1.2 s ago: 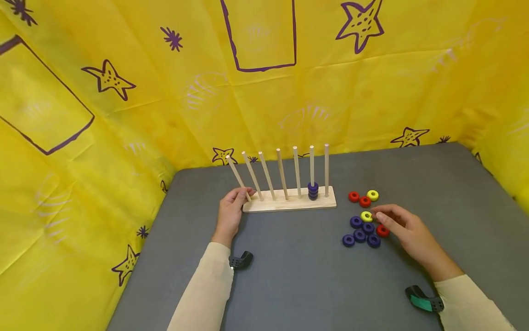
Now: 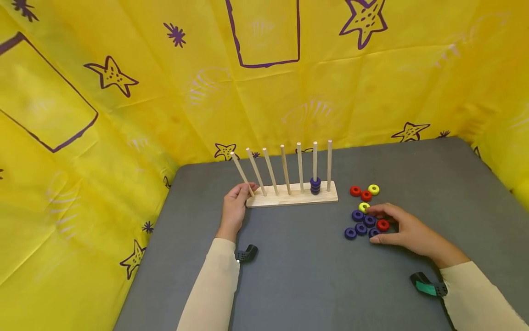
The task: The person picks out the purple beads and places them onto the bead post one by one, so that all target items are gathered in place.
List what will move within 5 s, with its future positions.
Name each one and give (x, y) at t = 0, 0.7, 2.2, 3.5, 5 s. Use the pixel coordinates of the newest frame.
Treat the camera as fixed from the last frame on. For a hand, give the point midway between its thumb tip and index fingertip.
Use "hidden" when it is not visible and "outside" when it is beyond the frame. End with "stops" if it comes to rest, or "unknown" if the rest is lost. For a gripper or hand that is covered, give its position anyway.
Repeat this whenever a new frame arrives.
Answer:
purple ring bead: (374, 234) (368, 221) (375, 205) (353, 175) (316, 141)
right hand: (367, 226) (363, 224) (373, 209) (351, 179) (313, 144)

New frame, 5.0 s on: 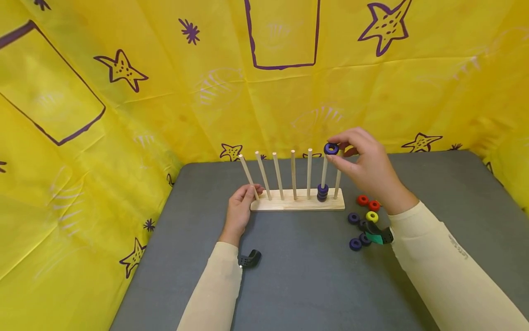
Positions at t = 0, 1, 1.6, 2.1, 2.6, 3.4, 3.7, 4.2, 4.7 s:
purple ring bead: (331, 148) (327, 150) (323, 184) stops
right hand: (328, 150) (323, 151) (323, 154) (324, 156) (328, 155) (352, 151) (358, 156) (362, 172) (359, 188)

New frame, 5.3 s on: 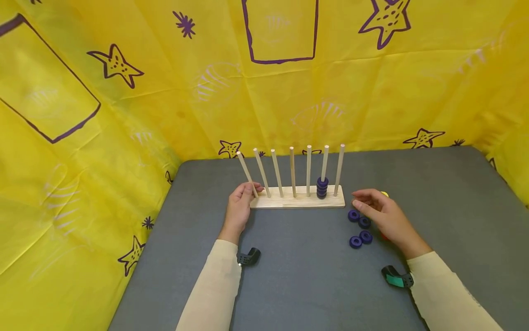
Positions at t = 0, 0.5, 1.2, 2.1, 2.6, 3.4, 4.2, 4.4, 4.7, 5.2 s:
purple ring bead: (354, 215) (354, 215) (354, 215) (355, 208) (356, 203) (357, 198) (348, 179) (345, 175) (341, 169) (334, 156)
right hand: (353, 201) (348, 212) (348, 216) (349, 208) (351, 205) (352, 199) (344, 182) (340, 177) (338, 172) (329, 157)

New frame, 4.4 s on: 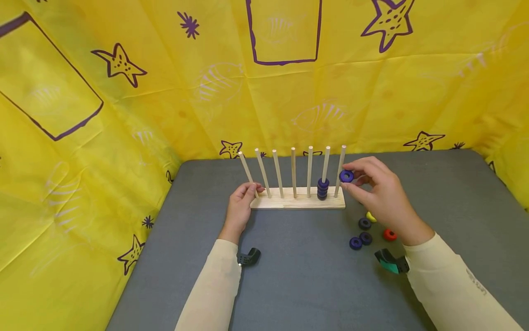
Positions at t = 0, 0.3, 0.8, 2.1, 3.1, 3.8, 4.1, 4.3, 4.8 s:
purple ring bead: (347, 176) (343, 170) (336, 157) (327, 146) (327, 146) (323, 177) stops
right hand: (342, 178) (339, 173) (331, 158) (324, 148) (323, 148) (325, 147) (329, 144) (338, 139) (356, 136)

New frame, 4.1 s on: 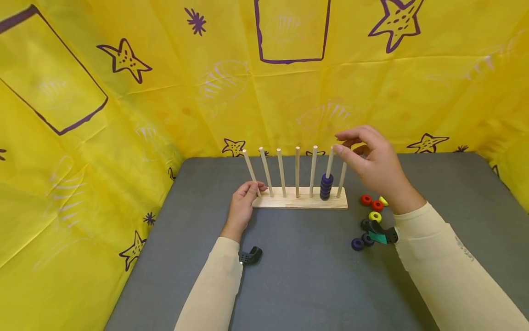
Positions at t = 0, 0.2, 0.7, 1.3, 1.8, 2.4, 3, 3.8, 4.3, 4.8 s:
right hand: (334, 144) (344, 138) (362, 136) (367, 154) (367, 172) (371, 190) (377, 198) (365, 218) (362, 223) (361, 222)

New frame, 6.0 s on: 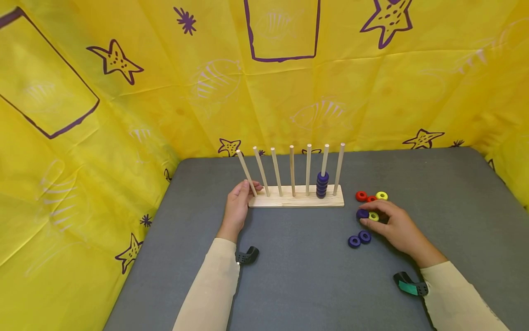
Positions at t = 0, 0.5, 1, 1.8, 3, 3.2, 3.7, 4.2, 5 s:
purple ring bead: (363, 214) (368, 208) (370, 205) (367, 200) (348, 172) (343, 168) (333, 153) (328, 149) (326, 145)
right hand: (360, 216) (365, 211) (365, 208) (362, 203) (343, 175) (339, 171) (329, 155) (324, 151) (323, 146)

